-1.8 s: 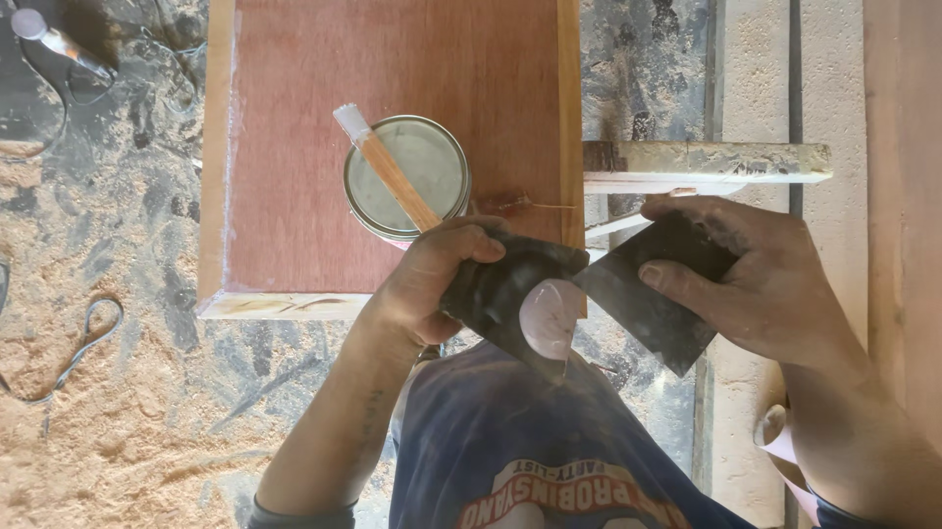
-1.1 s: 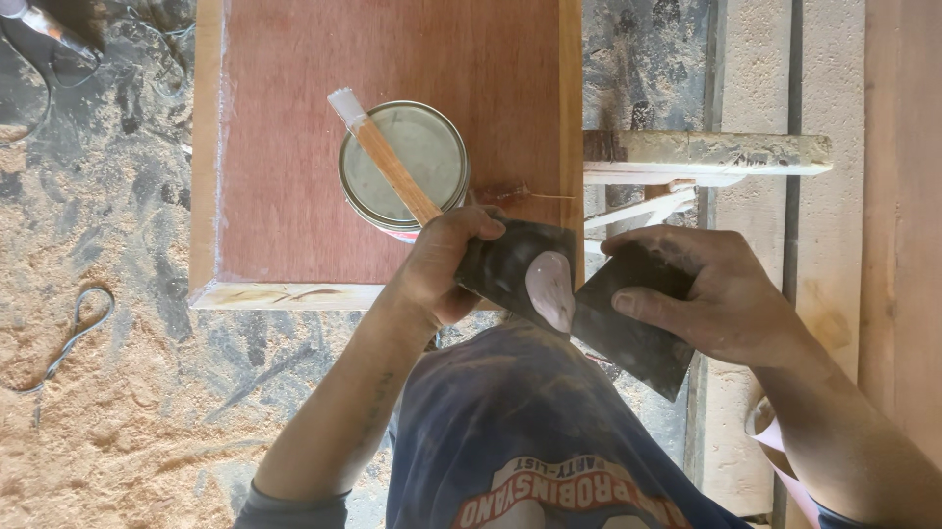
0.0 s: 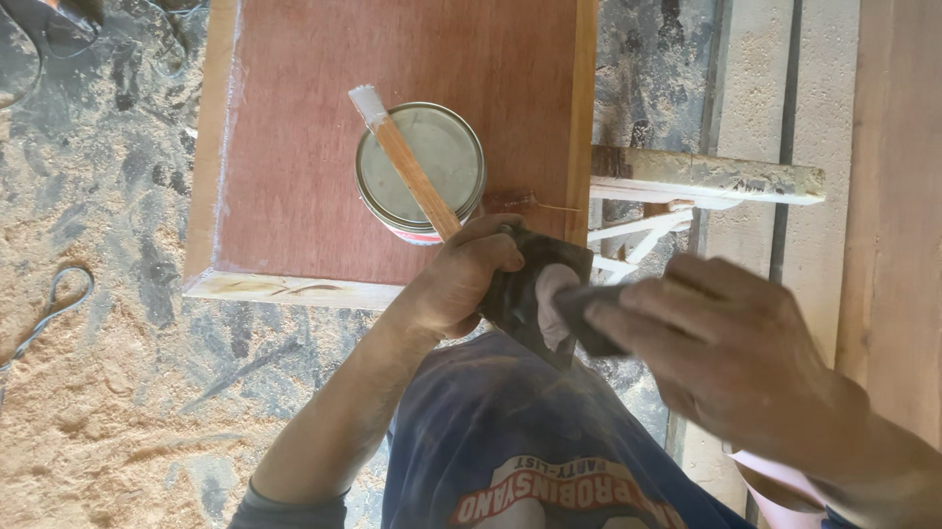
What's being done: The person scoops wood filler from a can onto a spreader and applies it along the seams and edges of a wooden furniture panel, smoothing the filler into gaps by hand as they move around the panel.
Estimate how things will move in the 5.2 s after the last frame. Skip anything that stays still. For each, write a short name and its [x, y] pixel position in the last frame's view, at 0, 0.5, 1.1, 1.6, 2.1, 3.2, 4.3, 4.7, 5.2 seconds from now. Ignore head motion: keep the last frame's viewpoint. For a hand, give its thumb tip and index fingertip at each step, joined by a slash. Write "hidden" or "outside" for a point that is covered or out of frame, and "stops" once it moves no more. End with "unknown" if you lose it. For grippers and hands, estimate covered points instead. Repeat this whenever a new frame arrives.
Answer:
dark square plate with pink filler: [536, 289] [482, 319] [536, 376] [547, 356] [536, 354] [539, 373] [520, 326] [496, 309] [529, 327]
dark flat spreader: [596, 317] [550, 332] [635, 408] [669, 382] [636, 432] [626, 479] [650, 415] [678, 429] [652, 406]
left hand: [511, 256]/[538, 231] [461, 280]/[492, 261] [509, 334]/[544, 299] [526, 321]/[558, 284] [512, 315]/[543, 285] [513, 334]/[546, 295] [467, 282]/[499, 255] [442, 267]/[497, 236] [468, 282]/[522, 240]
right hand: [623, 334]/[602, 319] [611, 361]/[555, 319] [696, 429]/[637, 401] [730, 431]/[666, 395] [687, 430]/[618, 424] [670, 490]/[612, 469] [608, 443]/[621, 413] [663, 460]/[666, 420] [668, 384]/[633, 340]

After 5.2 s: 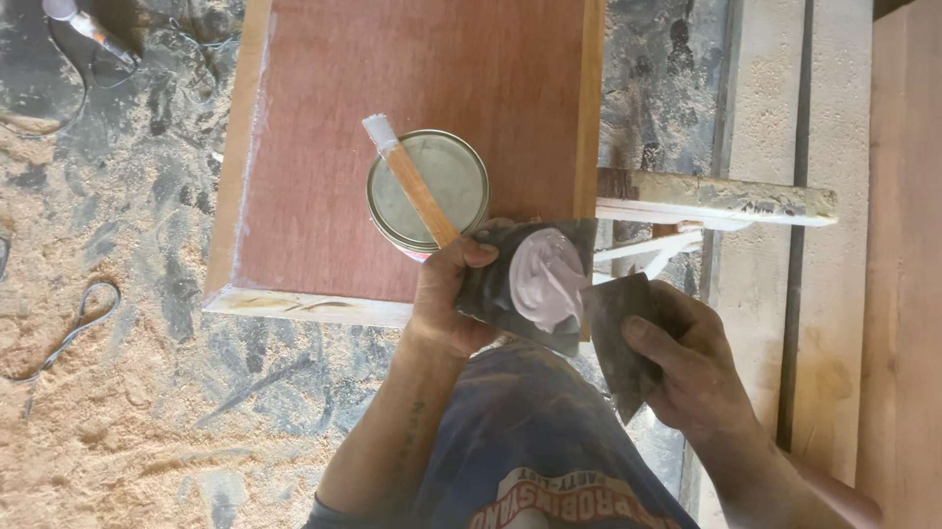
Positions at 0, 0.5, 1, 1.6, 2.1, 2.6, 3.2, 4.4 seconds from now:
dark square plate with pink filler: [530, 282] [547, 258] [534, 248] [565, 275] [539, 319] [562, 327] [558, 305] [574, 241]
dark flat spreader: [623, 341] [660, 294] [627, 354] [633, 313] [684, 297] [649, 304] [611, 313] [642, 319]
left hand: [485, 248]/[525, 219] [497, 256]/[516, 226] [481, 242]/[486, 225] [520, 253]/[553, 220] [508, 280]/[538, 256] [547, 262]/[558, 272] [539, 222]/[549, 238] [530, 210]/[561, 189]
right hand: [632, 322]/[609, 295] [668, 318]/[678, 289] [643, 358]/[658, 331] [647, 291]/[617, 258] [681, 291]/[700, 268] [646, 290]/[660, 260] [598, 304]/[605, 279] [636, 302]/[652, 310]

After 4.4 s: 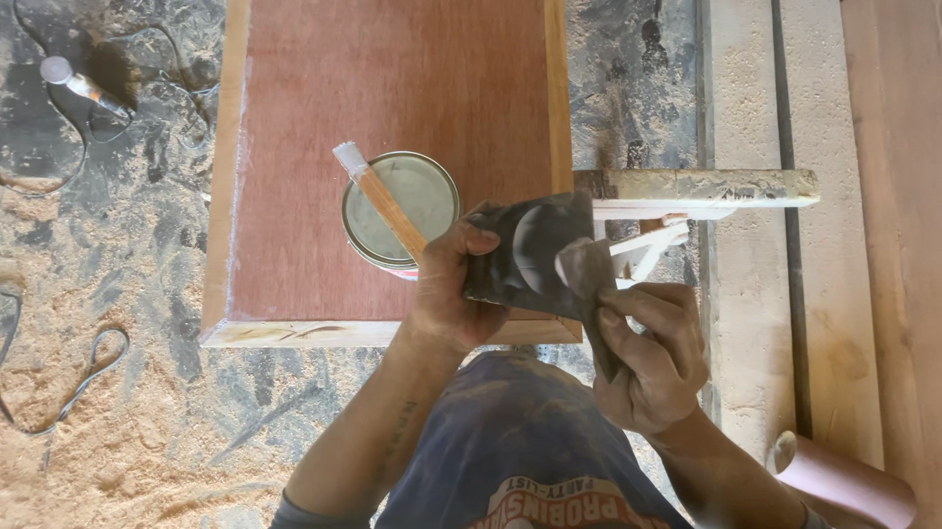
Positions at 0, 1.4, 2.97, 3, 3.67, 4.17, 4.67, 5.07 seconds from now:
dark square plate with pink filler: [533, 257] [513, 249] [325, 217] [322, 207] [239, 205] [389, 375] [479, 471] [482, 479]
dark flat spreader: [598, 326] [624, 269] hidden hidden [455, 222] [521, 455] outside outside
wood filler can: [400, 212] [400, 212] [432, 192] [429, 186] [354, 148] stops
wooden stirring stick: [383, 206] [383, 206] [377, 184] [370, 175] [303, 108] hidden hidden hidden
left hand: [488, 233]/[516, 209] [477, 254]/[474, 230] [306, 225]/[333, 182] [300, 216]/[328, 177] [218, 225]/[253, 181] [340, 371]/[391, 339] [447, 428]/[479, 429] [457, 435]/[485, 444]
right hand: [593, 310]/[603, 318] [626, 302]/[630, 262] [410, 145]/[406, 145] [401, 138]/[398, 137] [446, 218]/[449, 184] [561, 479]/[539, 447] outside outside

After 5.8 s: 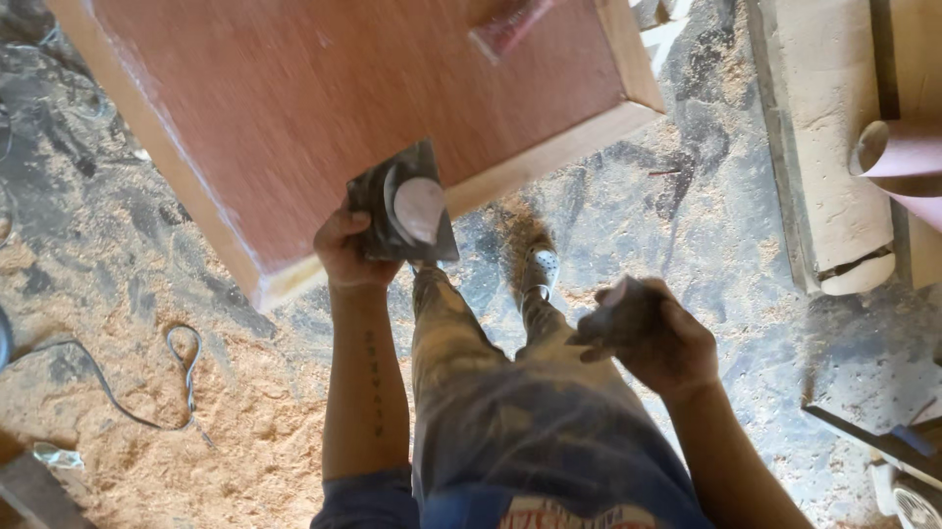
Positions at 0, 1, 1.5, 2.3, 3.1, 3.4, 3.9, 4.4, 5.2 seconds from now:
dark square plate with pink filler: [402, 206] [422, 132] [423, 143] [406, 140] [442, 138] [438, 137] [437, 145] [439, 144] [476, 115]
dark flat spreader: [618, 317] [522, 167] [569, 158] [577, 139] [514, 197] [525, 196] [519, 172] [498, 160] [599, 129]
left hand: [360, 215]/[392, 162] [386, 144]/[426, 118] [383, 149]/[426, 126] [363, 153]/[394, 131] [411, 144]/[449, 111] [407, 144]/[446, 109] [406, 149]/[443, 127] [414, 154]/[442, 124] [444, 120]/[478, 88]
right hand: [679, 302]/[636, 280] [500, 204]/[497, 187] [553, 192]/[549, 177] [557, 177]/[558, 159] [493, 219]/[491, 202] [498, 222]/[494, 202] [491, 211]/[484, 193] [484, 190]/[482, 176] [574, 161]/[572, 154]

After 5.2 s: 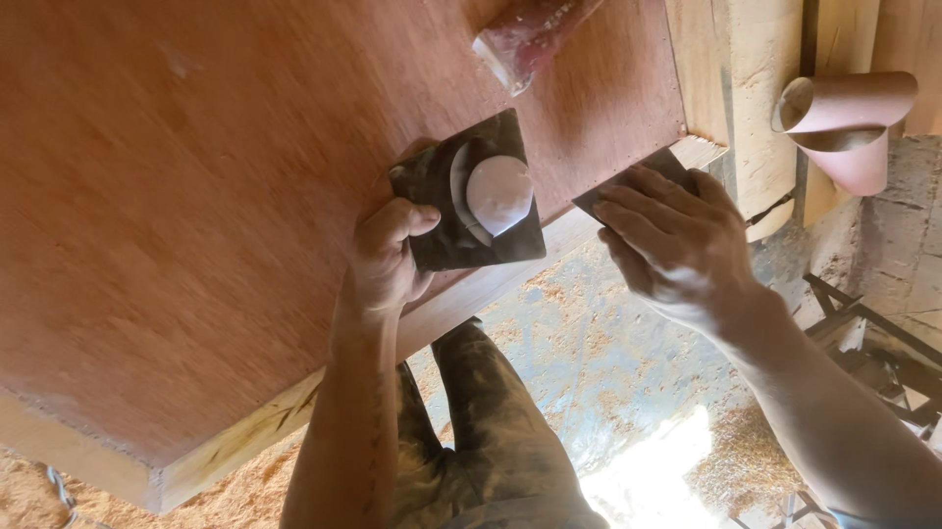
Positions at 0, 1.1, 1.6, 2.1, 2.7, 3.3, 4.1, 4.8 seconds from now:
dark square plate with pink filler: [471, 195] [469, 207] [484, 201] [504, 195] [478, 188] [559, 203] [519, 184] [518, 196]
dark flat spreader: [636, 191] [686, 160] [697, 158] [625, 227] [565, 262] [628, 240] [699, 167] [694, 219]
left hand: [421, 210]/[467, 148] [412, 197]/[461, 159] [427, 186]/[482, 144] [450, 182]/[504, 126] [432, 184]/[477, 132] [529, 233]/[532, 229] [481, 212]/[506, 152] [481, 213]/[513, 153]
right hand: [600, 232]/[599, 225] [654, 200]/[653, 188] [655, 202]/[651, 188] [594, 261]/[585, 234] [546, 310]/[530, 268] [592, 281]/[596, 257] [653, 201]/[655, 191] [684, 243]/[660, 212]

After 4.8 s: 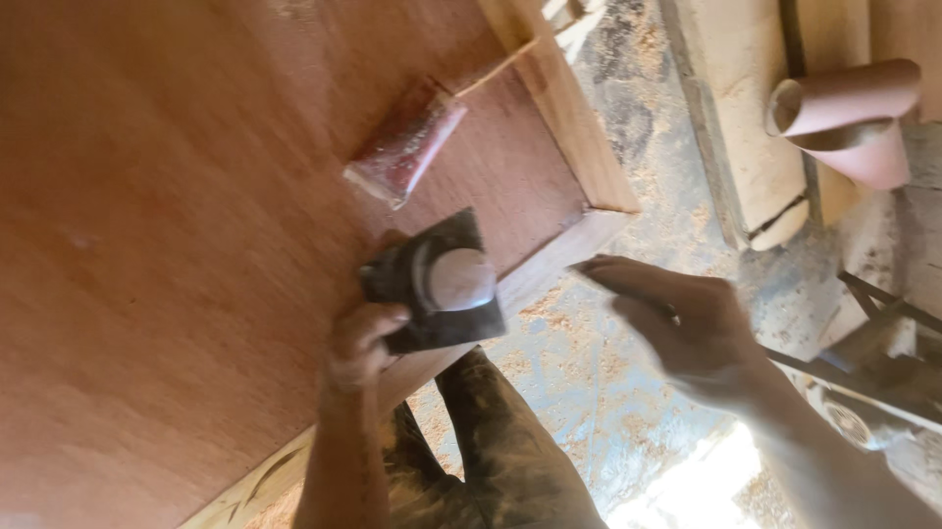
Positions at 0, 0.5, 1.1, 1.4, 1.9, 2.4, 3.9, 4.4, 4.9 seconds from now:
dark square plate with pink filler: [436, 285] [533, 301] [576, 322] [562, 313] [447, 271] [456, 274] [400, 173] [454, 63] [346, 223]
dark flat spreader: [618, 285] [601, 362] [693, 342] [669, 358] [635, 248] [640, 256] [626, 352] [789, 132] outside
red hardener tube: [406, 143] [406, 143] [406, 143] [406, 143] [406, 143] [406, 143] hidden [377, 172] hidden
left hand: [399, 306]/[429, 245] [488, 327]/[519, 270] [529, 321]/[570, 282] [524, 304]/[560, 265] [395, 259]/[441, 239] [406, 253]/[453, 248] [336, 176]/[383, 106] [408, 88]/[393, 9] [344, 346]/[292, 292]
right hand: [610, 310]/[587, 279] [607, 399]/[598, 340] [668, 408]/[673, 383] [652, 407]/[644, 374] [608, 273]/[610, 243] [607, 288]/[607, 251] [662, 363]/[629, 332] [873, 71]/[779, 107] outside

